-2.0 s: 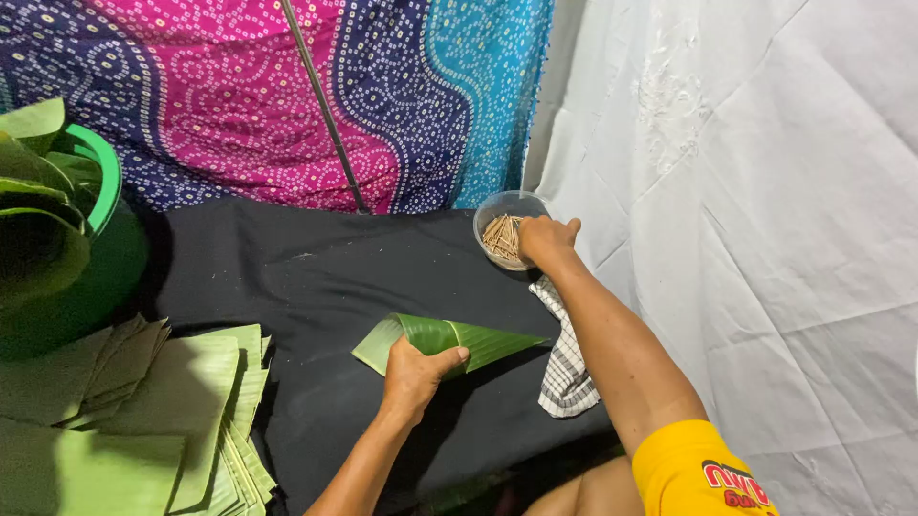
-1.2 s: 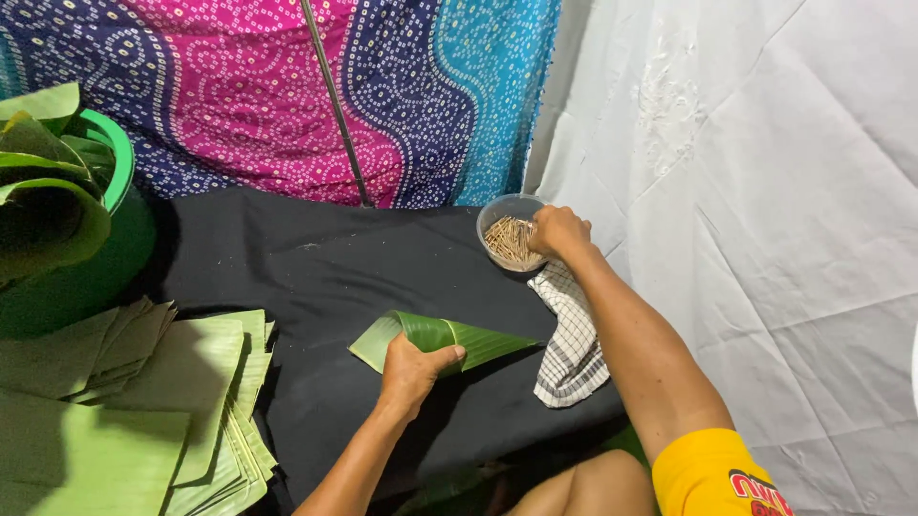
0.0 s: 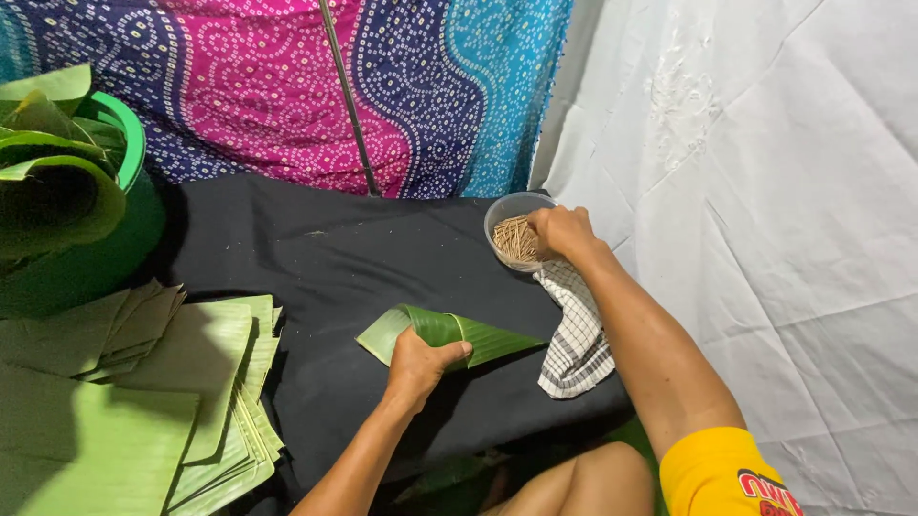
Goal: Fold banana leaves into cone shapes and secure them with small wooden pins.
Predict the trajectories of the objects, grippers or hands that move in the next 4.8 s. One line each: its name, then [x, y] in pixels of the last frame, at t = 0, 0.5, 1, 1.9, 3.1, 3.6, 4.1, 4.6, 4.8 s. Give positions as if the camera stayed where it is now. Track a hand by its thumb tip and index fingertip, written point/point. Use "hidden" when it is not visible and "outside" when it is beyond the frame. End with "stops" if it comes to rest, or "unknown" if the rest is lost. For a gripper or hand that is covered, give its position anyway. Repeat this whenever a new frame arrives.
rolled banana leaf cone: [448, 337] [436, 318] [434, 331] [421, 359] [431, 363] [399, 361] [417, 325] [467, 386] [469, 449]
small wooden pin: hidden [506, 263] [481, 344] [456, 373] [454, 369] hidden hidden hidden hidden
left hand: [467, 347]/[456, 333] [458, 327]/[449, 319] [457, 340]/[451, 336] [438, 370]/[436, 368] [436, 369]/[432, 364] [411, 370]/[408, 361] [304, 305]/[283, 283] [433, 421]/[406, 357] [412, 440]/[432, 421]
right hand: [535, 235]/[533, 232] [520, 269]/[514, 262] [489, 359]/[490, 348] [465, 378]/[464, 367] [457, 375]/[457, 364] [467, 369]/[479, 352] [478, 393]/[471, 362] [468, 414]/[466, 384] [479, 422]/[471, 372]

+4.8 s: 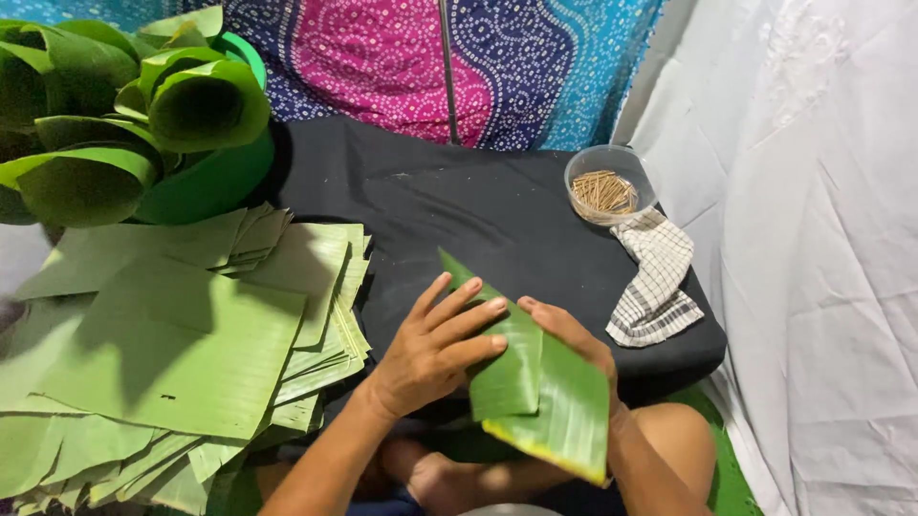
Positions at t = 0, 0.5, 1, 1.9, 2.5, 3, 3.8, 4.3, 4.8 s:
rolled banana leaf cone: [528, 370] [500, 372] [519, 336] [473, 300] [334, 293] [201, 329] outside outside outside
left hand: [476, 357]/[500, 335] [475, 358]/[495, 349] [485, 357]/[497, 306] [473, 321]/[473, 279] [407, 345]/[346, 256] [322, 342]/[256, 265] outside outside [168, 15]/outside
right hand: [538, 350]/[534, 305] [521, 371]/[527, 349] [529, 347]/[538, 320] [509, 333]/[510, 302] [475, 286]/[463, 271] [401, 283]/[391, 271] outside outside outside

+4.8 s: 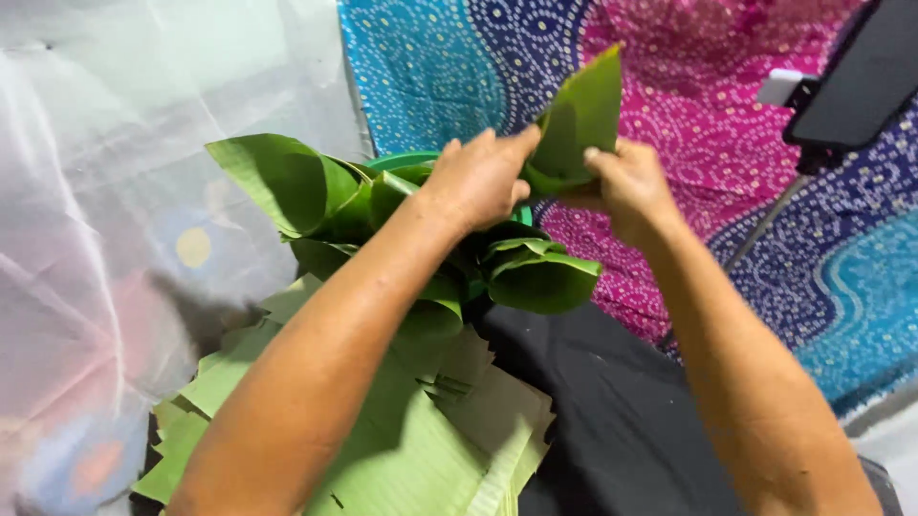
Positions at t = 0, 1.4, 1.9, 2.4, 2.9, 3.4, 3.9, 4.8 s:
rolled banana leaf cone: [574, 136] [540, 174] [530, 177] [532, 192] [534, 192] [517, 219] stops
left hand: [522, 194]/[532, 132] [471, 207]/[475, 163] [464, 221]/[465, 177] [457, 224]/[456, 178] [430, 240]/[426, 191] [334, 376]/[327, 360] [284, 376]/[276, 352] [289, 384]/[273, 358]
right hand: [587, 153]/[567, 144] [563, 183]/[554, 194] [561, 187]/[544, 172] [550, 208]/[546, 215] [571, 214]/[566, 216] [539, 404]/[524, 386] [519, 473]/[506, 452] [471, 507]/[477, 468]

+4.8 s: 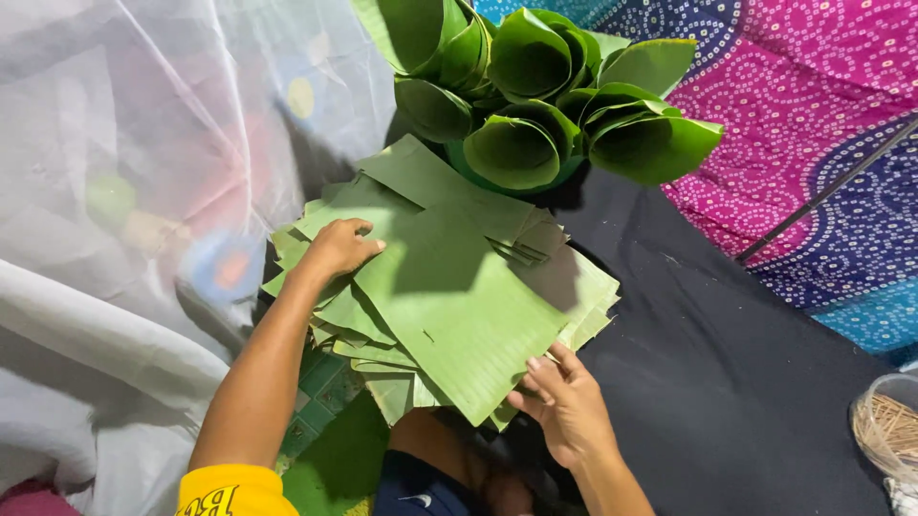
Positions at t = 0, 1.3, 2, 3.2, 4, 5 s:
banana leaf sheet with a slit: [456, 312] [741, 447] [750, 471] [797, 485] [758, 465] [719, 450]
left hand: [381, 248]/[367, 226] [597, 411]/[607, 372] outside outside/[749, 484] [621, 450]/[672, 468] [725, 442]/[724, 413]
right hand: [535, 361]/[541, 339] outside/[825, 514] outside outside outside outside/[803, 490]

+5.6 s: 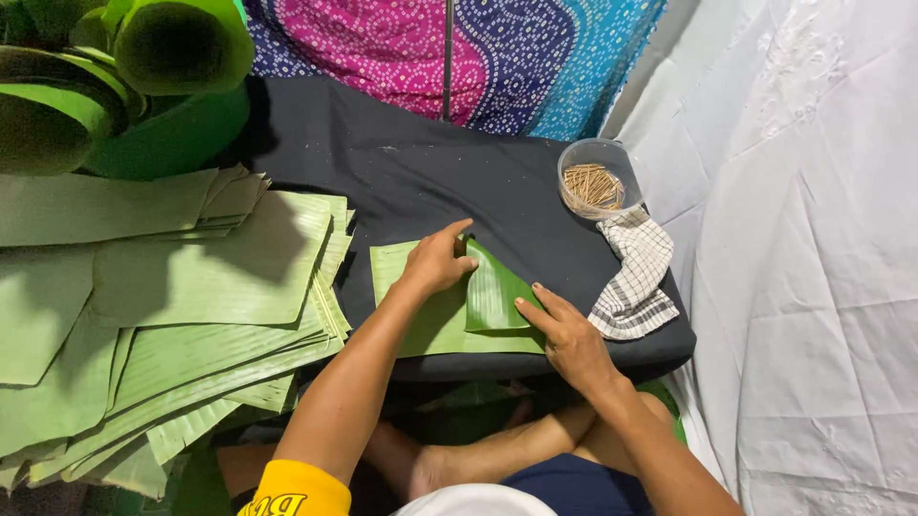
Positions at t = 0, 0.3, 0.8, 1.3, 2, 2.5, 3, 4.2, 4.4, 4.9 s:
banana leaf sheet with a slit: [462, 298] [462, 301] [462, 304] [459, 302] [463, 311] [461, 298] [471, 289] [473, 274] [473, 273] [489, 274]
left hand: [477, 259]/[466, 218] [479, 276]/[490, 240] [471, 278]/[486, 261] [459, 265]/[460, 257] [447, 284]/[469, 259] [433, 282]/[447, 255] [448, 285]/[438, 262] [477, 308]/[457, 277] [481, 303]/[466, 277] [494, 336]/[504, 330]
right hand: [554, 329]/[523, 299] [524, 319]/[530, 293] [520, 334]/[537, 284] [549, 302]/[533, 279] [538, 354]/[516, 337] [604, 335]/[610, 309] [527, 344]/[546, 311] [525, 306]/[509, 274] [482, 320]/[489, 289] [499, 304]/[511, 281]

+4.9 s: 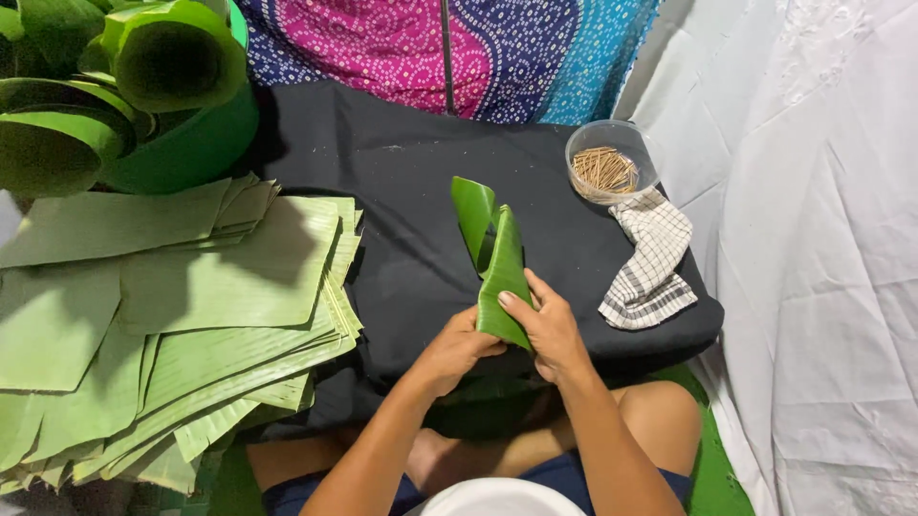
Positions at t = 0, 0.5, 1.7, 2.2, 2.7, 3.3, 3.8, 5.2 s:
banana leaf sheet with a slit: [496, 265] [506, 278] [516, 280] [515, 284] [514, 287] [511, 289] [507, 291] [295, 281]
stack of narrow banana leaf strips: [136, 222] [136, 222] [136, 222] [137, 220] [118, 248] [124, 336] [132, 328] [147, 198]
left hand: [504, 327]/[514, 320] [487, 299]/[505, 295] [135, 283]/[136, 216] [197, 252]/[201, 235] [162, 254]/[160, 243] [235, 425]/[217, 310] [225, 381]/[242, 304] [1, 298]/outside
right hand: [507, 295]/[519, 271] [520, 304]/[510, 289] [586, 317]/[580, 294] unknown

